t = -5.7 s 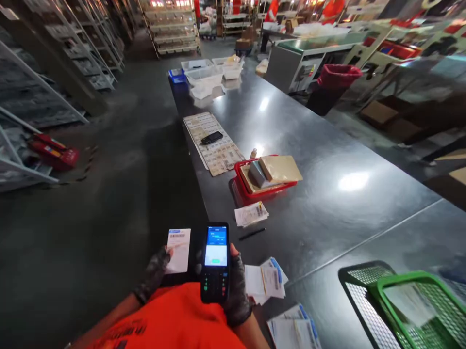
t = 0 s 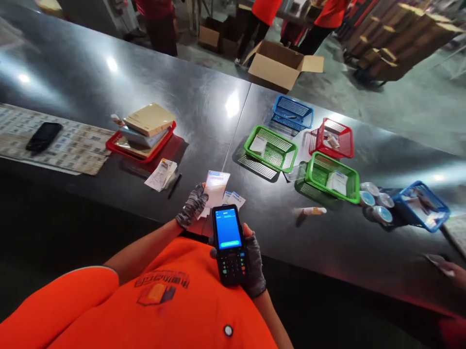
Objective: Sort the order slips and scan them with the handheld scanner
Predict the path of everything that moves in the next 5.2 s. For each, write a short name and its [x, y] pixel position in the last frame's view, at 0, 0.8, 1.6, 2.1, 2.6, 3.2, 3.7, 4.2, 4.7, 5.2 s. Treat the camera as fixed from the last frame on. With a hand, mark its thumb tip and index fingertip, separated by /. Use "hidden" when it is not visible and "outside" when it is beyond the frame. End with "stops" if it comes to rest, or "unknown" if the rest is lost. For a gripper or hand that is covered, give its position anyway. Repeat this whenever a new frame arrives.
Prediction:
black handheld scanner: [229, 244] [247, 231] [263, 223] stops
white order slip with blue header: [216, 188] [192, 171] [204, 170] [204, 170] [207, 173] [208, 170] stops
black pen: [174, 186] hidden [182, 183] [215, 180] [217, 176] stops
left hand: [211, 192]/[214, 186] [194, 168]/[194, 170] [182, 188]/[182, 190] [210, 180]/[212, 185] [203, 178]/[204, 172] [208, 180]/[208, 177] stops
right hand: [239, 222]/[216, 228] [253, 218]/[246, 222] [239, 191]/[240, 191] unknown

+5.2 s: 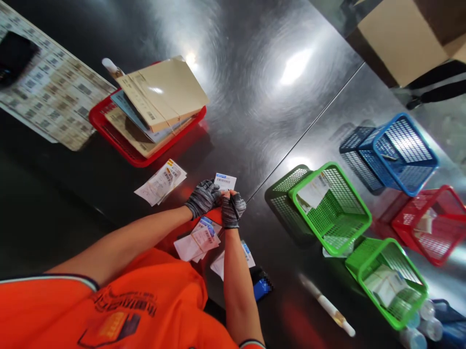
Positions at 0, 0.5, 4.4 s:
black handheld scanner: [261, 285] [261, 285] outside
white order slip with blue header: [224, 186] [225, 186] [234, 266]
black pen: [234, 206] [234, 206] [104, 234]
left hand: [221, 199]/[222, 195] [222, 200]/[222, 194] [234, 284]/[234, 278]
right hand: [229, 193]/[226, 192] [230, 192]/[227, 193] [244, 336]/[221, 319]

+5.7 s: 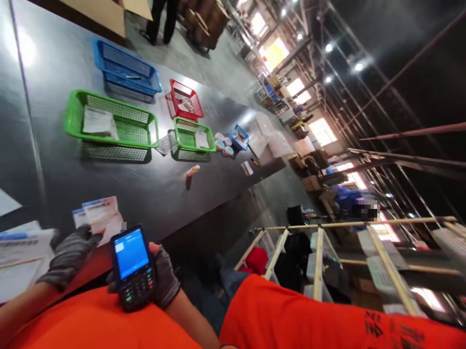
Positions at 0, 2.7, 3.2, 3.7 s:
black handheld scanner: [133, 268] [143, 256] [137, 249] [141, 257]
white order slip with blue header: [103, 217] hidden hidden [127, 208]
right hand: [150, 238]/[113, 262] [152, 237]/[128, 254] [143, 232]/[127, 247] [150, 240]/[129, 253]

